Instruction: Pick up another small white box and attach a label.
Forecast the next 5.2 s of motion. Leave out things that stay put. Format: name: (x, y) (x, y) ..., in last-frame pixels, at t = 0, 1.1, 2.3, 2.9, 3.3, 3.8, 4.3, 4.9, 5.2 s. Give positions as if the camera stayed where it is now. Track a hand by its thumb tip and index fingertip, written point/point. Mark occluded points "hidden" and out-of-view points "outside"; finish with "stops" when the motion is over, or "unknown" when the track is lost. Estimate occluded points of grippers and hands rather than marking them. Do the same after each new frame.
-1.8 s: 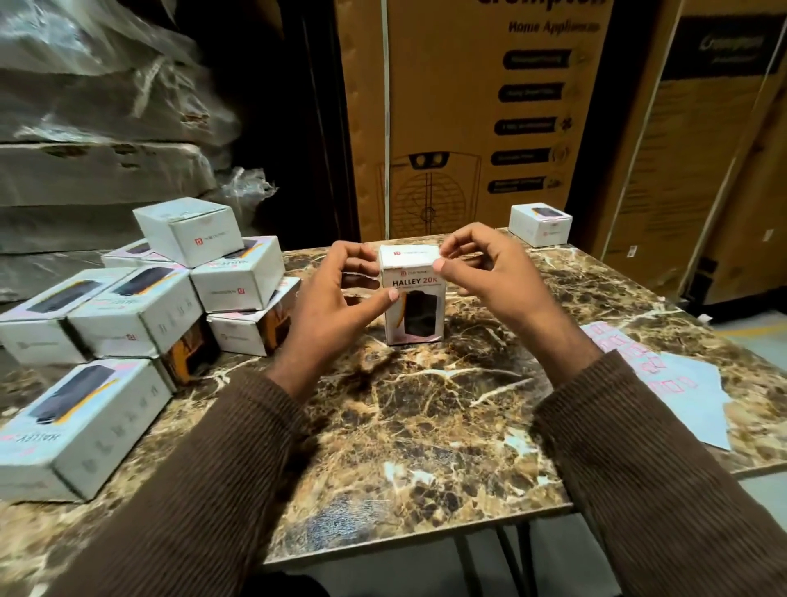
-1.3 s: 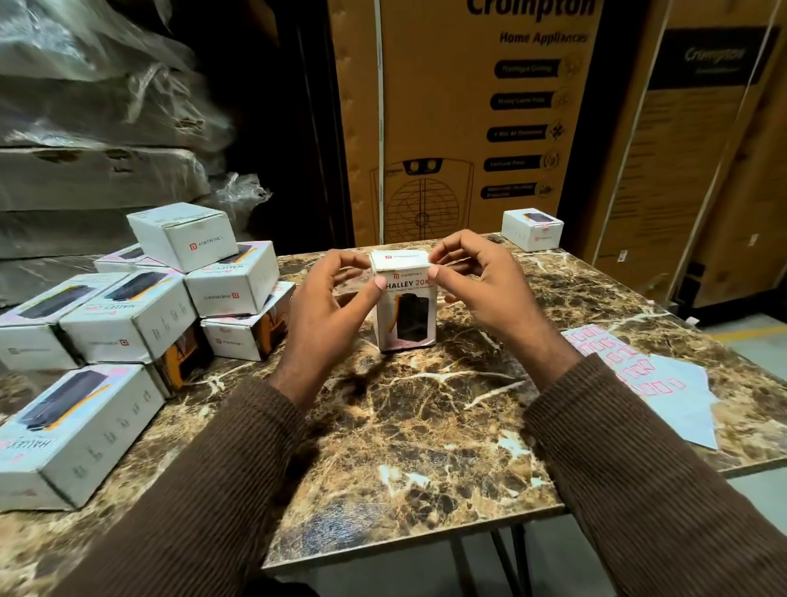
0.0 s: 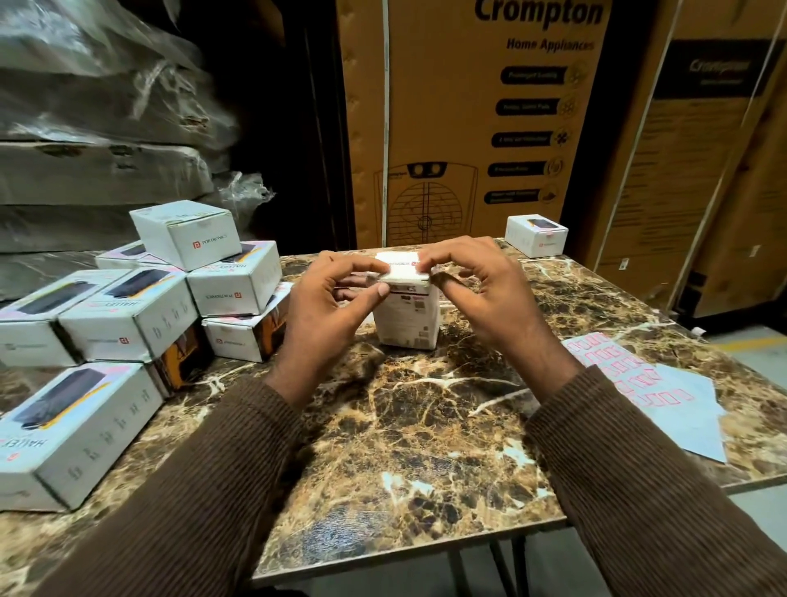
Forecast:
small red-bordered label: hidden hidden hidden (599, 363) (595, 356) (459, 250) (416, 263) (412, 267) (410, 269)
left hand: (382, 286)/(381, 268) (380, 275)/(379, 254) (599, 400)/(594, 384) (601, 401)/(594, 384) (575, 372)/(568, 365) (409, 267)/(404, 239) (389, 274)/(391, 263) stops
right hand: (439, 274)/(424, 261) (461, 256)/(452, 244) (598, 374)/(596, 370) (594, 355)/(599, 358) (595, 352)/(595, 353) (465, 249)/(461, 253) (421, 260)/(424, 259) (403, 266)/(419, 260) (405, 274)/(417, 267)

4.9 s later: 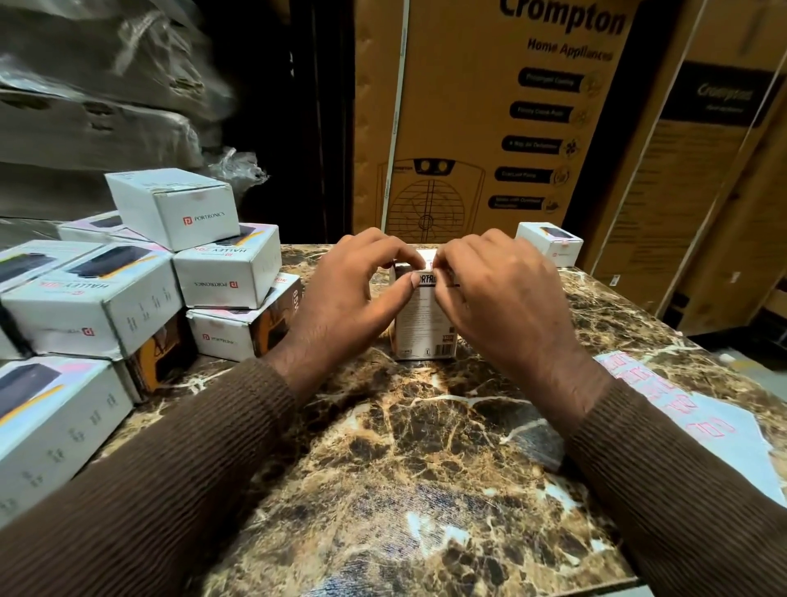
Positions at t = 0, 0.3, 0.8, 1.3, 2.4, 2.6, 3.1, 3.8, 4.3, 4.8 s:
small white Halley 20K box: (423, 309) (424, 309) (425, 309) (426, 309) (428, 308) (428, 308) (432, 307) (431, 289) (426, 316) (425, 314)
left hand: (416, 272)/(416, 265) (415, 273)/(416, 262) (415, 276)/(416, 263) (415, 274)/(416, 261) (414, 277)/(417, 261) (414, 278)/(415, 259) (411, 290)/(417, 258) (410, 302)/(407, 276) (411, 311)/(401, 285) (402, 328)/(392, 313)
right hand: (435, 266)/(450, 260) (436, 275)/(448, 268) (446, 269)/(448, 263) (442, 264)/(443, 260) (446, 265)/(445, 264) (440, 266)/(440, 263) (448, 268)/(444, 259) (460, 283)/(454, 266) (451, 301)/(447, 285) (445, 323)/(458, 313)

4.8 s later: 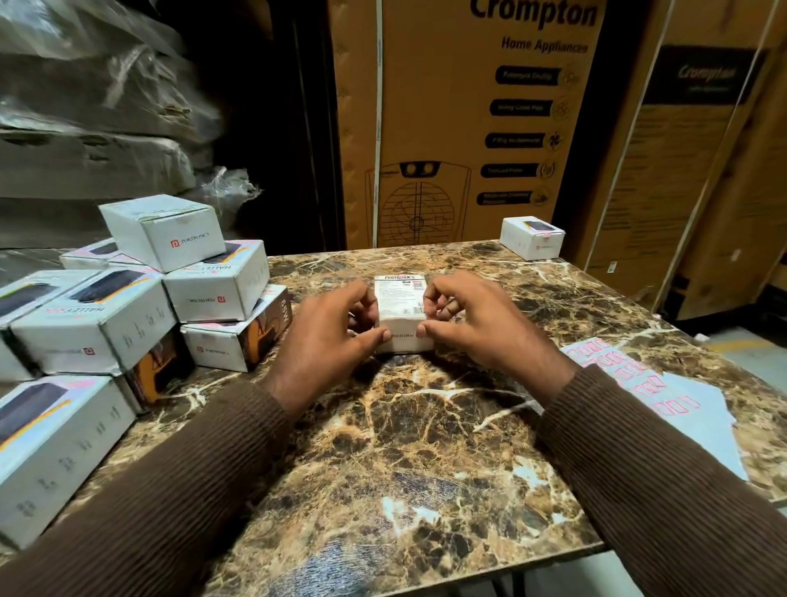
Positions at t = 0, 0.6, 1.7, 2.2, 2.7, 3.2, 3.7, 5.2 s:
small white Halley 20K box: (402, 314) (403, 274) (409, 310) (409, 310) (409, 310) (409, 310) (409, 310) (400, 310)
small red-bordered label: hidden hidden hidden hidden hidden (605, 395) (610, 387) (416, 264)
left hand: (382, 329)/(370, 315) (377, 286)/(368, 245) (500, 383)/(509, 360) (596, 393)/(594, 378) (592, 398)/(589, 385) (593, 398)/(592, 382) (590, 396)/(592, 381) (371, 288)/(372, 265)
right hand: (422, 321)/(432, 311) (436, 283)/(429, 247) (578, 289)/(567, 287) (634, 382)/(617, 376) (619, 398)/(606, 395) (601, 390)/(602, 391) (609, 381)/(618, 392) (427, 253)/(419, 260)

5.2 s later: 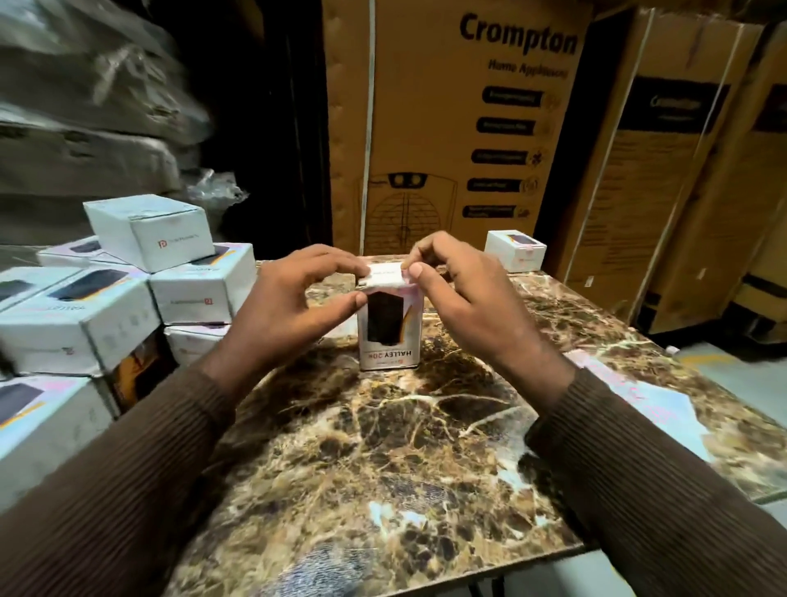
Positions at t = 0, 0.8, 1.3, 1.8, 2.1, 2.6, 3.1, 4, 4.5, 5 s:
small red-bordered label: (407, 272) (395, 283) (395, 283) (394, 284) (394, 285) hidden hidden hidden (394, 278) hidden
left hand: (362, 294)/(363, 272) (370, 295)/(366, 278) (368, 297)/(366, 279) (368, 298)/(364, 279) (367, 299)/(364, 279) (368, 298)/(364, 280) (367, 297)/(366, 279) (369, 299)/(366, 275) (366, 321)/(348, 316) (363, 307)/(367, 293)
right hand: (417, 262)/(410, 268) (406, 271)/(403, 277) (406, 274)/(404, 273) (400, 282)/(405, 263) (401, 284)/(402, 279) (395, 283)/(396, 276) (401, 280)/(399, 278) (402, 284)/(396, 277) (411, 310)/(427, 306) (420, 296)/(412, 281)

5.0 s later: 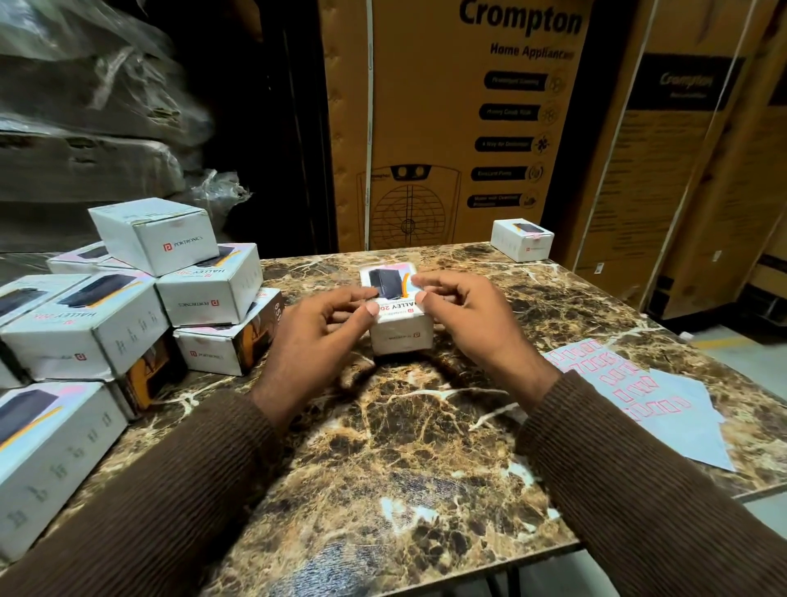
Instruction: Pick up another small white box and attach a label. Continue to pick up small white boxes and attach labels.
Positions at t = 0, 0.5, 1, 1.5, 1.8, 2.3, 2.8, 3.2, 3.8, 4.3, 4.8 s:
small white Halley 20K box: (396, 308) (401, 324) (377, 323) (414, 325) (416, 327) (519, 268) (568, 260) (562, 259) stops
small red-bordered label: hidden hidden hidden (418, 332) (418, 334) (522, 268) hidden hidden hidden hidden hidden
left hand: (368, 303)/(371, 289) (367, 289)/(365, 293) (388, 284)/(392, 290) (389, 314)/(381, 321) (384, 324)/(381, 327) (501, 277)/(506, 274) (580, 276)/(566, 265) (572, 277)/(559, 259) (562, 277)/(548, 260) (491, 277)/(488, 256) (162, 333)/(173, 312)
right hand: (425, 291)/(417, 275) (420, 298)/(419, 296) (395, 335)/(388, 323) (457, 304)/(439, 288) (449, 292)/(446, 297) (557, 258)/(544, 246) (607, 266)/(597, 256) (598, 268)/(587, 252) (615, 261)/(598, 241) (546, 252)/(530, 240) (259, 303)/(232, 295)

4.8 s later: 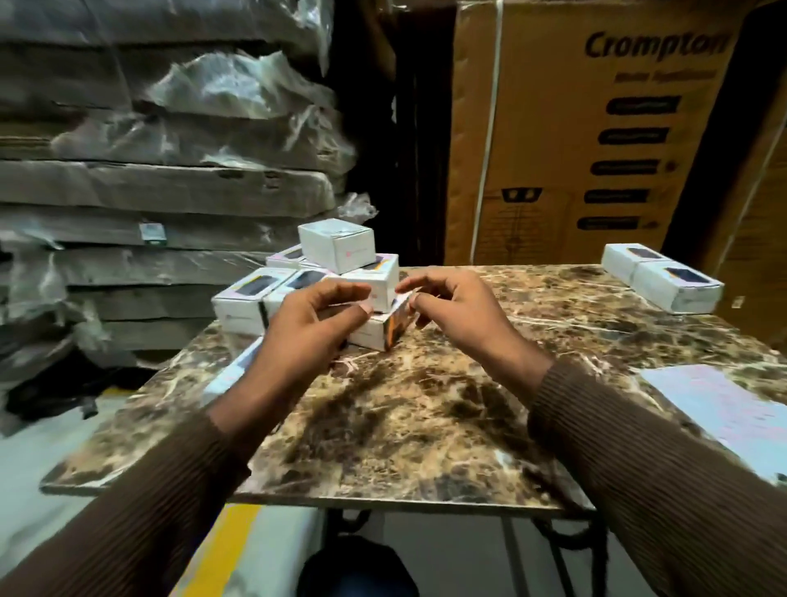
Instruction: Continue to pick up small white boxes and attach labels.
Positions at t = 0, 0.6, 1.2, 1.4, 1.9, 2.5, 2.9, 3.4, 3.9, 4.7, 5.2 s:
small white Halley 20K box: (337, 245) (348, 244) (469, 225) (515, 282) (516, 311) (519, 311) (520, 317) (518, 319) (522, 313) (510, 313) (513, 315)
left hand: (368, 310)/(372, 298) (334, 259)/(332, 230) (462, 207)/(449, 172) (507, 257)/(504, 234) (499, 297)/(493, 268) (507, 298)/(503, 274) (536, 308)/(510, 276) (512, 301)/(507, 270) (515, 306)/(514, 286) (495, 296)/(495, 277) (499, 299)/(500, 280)
right hand: (417, 298)/(401, 291) (371, 241)/(371, 231) (498, 187)/(486, 181) (545, 237)/(534, 240) (551, 269)/(542, 262) (556, 277)/(552, 271) (547, 279)/(544, 278) (551, 281)/(549, 281) (560, 278)/(555, 279) (548, 295)/(541, 282) (551, 293)/(545, 280)

